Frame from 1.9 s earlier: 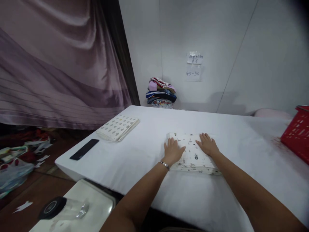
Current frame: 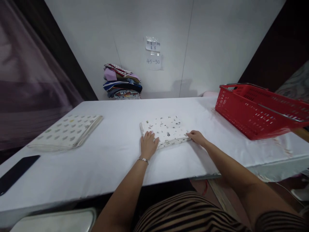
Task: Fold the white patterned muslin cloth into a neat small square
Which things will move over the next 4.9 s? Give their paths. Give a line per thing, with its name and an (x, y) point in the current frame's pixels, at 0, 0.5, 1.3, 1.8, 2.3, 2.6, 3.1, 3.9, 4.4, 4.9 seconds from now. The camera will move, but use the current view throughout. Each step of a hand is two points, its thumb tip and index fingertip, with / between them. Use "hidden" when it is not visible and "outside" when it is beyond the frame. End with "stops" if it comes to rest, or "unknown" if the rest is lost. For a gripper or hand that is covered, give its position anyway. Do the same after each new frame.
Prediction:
left hand: (157, 139)/(156, 135) (160, 146)/(160, 141) (158, 146)/(160, 144) (158, 145)/(159, 144) (158, 145)/(160, 144) (159, 145)/(160, 145) (158, 148)/(160, 146) (166, 143)/(163, 136) (166, 144)/(164, 136) (146, 131)/(143, 130)
right hand: (186, 133)/(189, 137) (182, 139)/(179, 137) (177, 138)/(174, 139) (178, 140)/(175, 139) (178, 139)/(175, 139) (178, 141)/(175, 139) (179, 142)/(175, 140) (168, 128)/(165, 127) (168, 124)/(169, 119) (168, 124)/(169, 119)

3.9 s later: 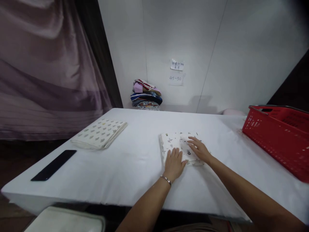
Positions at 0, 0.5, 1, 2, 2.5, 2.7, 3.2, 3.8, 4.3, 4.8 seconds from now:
left hand: (186, 161)/(183, 152) (187, 162)/(184, 152) (166, 143)/(163, 142) (165, 138)/(161, 139) (164, 140)/(164, 142) (163, 140)/(163, 141) (162, 137)/(160, 139) (169, 139)/(166, 135) (167, 140)/(165, 135) (167, 141)/(161, 140)
right hand: (190, 144)/(186, 142) (188, 139)/(189, 134) (188, 139)/(189, 134) (188, 139)/(189, 134) (188, 139)/(189, 134) (188, 139)/(189, 134) (188, 139)/(189, 134) (187, 139)/(188, 134) (188, 136)/(189, 132) (197, 143)/(199, 138)

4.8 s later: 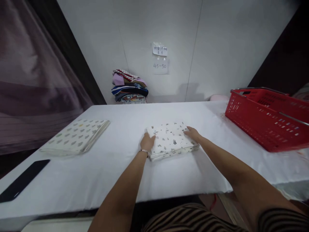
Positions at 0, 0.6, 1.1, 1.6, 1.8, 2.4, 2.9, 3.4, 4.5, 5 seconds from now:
white muslin cloth with small mixed prints: (171, 139) (165, 138) stops
left hand: (153, 136)/(147, 135) (147, 141)/(141, 136) (148, 146)/(146, 141) (155, 152)/(155, 148) (156, 153)/(157, 150) (156, 153)/(156, 151) (155, 152)/(156, 152) (154, 152)/(156, 153) (155, 152)/(155, 154) (156, 154)/(155, 152)
right hand: (184, 133)/(185, 127) (189, 139)/(189, 140) (189, 145)/(192, 149) (185, 150)/(182, 149) (178, 149)/(175, 148) (177, 149)/(174, 149) (176, 149)/(173, 149) (174, 149)/(171, 149) (171, 152)/(169, 149) (169, 151)/(167, 150)

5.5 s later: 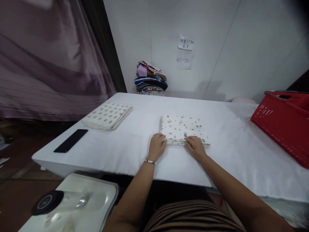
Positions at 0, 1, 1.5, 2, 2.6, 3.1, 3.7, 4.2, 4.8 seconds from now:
right hand: (187, 142)/(184, 140) (186, 143)/(184, 140) (186, 143)/(184, 140) (186, 143)/(184, 140) (186, 143)/(184, 140) (186, 143)/(184, 140) (186, 143)/(184, 140) (189, 143)/(186, 139) (202, 139)/(206, 142)

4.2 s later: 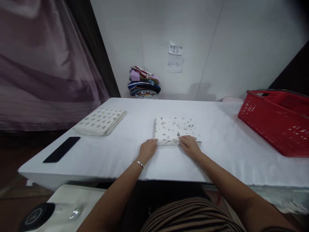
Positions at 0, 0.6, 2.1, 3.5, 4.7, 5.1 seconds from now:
white muslin cloth with small mixed prints: (176, 131) (175, 130) (177, 131) (176, 133) (177, 134) (169, 127)
left hand: (155, 146)/(157, 141) (154, 144)/(156, 140) (156, 144)/(157, 142) (158, 121)/(157, 123) (158, 121)/(156, 124) (151, 119)/(148, 121)
right hand: (182, 142)/(179, 139) (194, 138)/(198, 140) (196, 138)/(197, 132) (182, 130)/(183, 125) (189, 127)/(192, 120) (180, 119)/(181, 113)

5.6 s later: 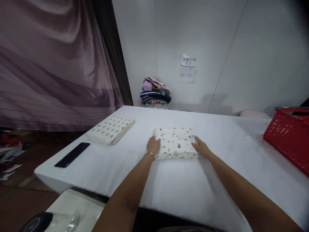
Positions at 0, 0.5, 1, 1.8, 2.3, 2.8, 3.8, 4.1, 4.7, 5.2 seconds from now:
left hand: (159, 139)/(155, 138) (157, 155)/(155, 151) (155, 157)/(154, 156) (154, 157)/(156, 159) (154, 158)/(156, 159) (154, 160)/(157, 159) (156, 159)/(157, 159) (157, 159)/(156, 159) (155, 161)/(157, 158) (158, 159)/(156, 158)
right hand: (193, 143)/(195, 137) (202, 157)/(201, 152) (187, 161)/(183, 159) (159, 155)/(159, 155) (158, 157)/(157, 159) (159, 155)/(158, 158) (159, 155)/(159, 157) (160, 155)/(160, 157) (159, 159)/(158, 158) (161, 155)/(161, 156)

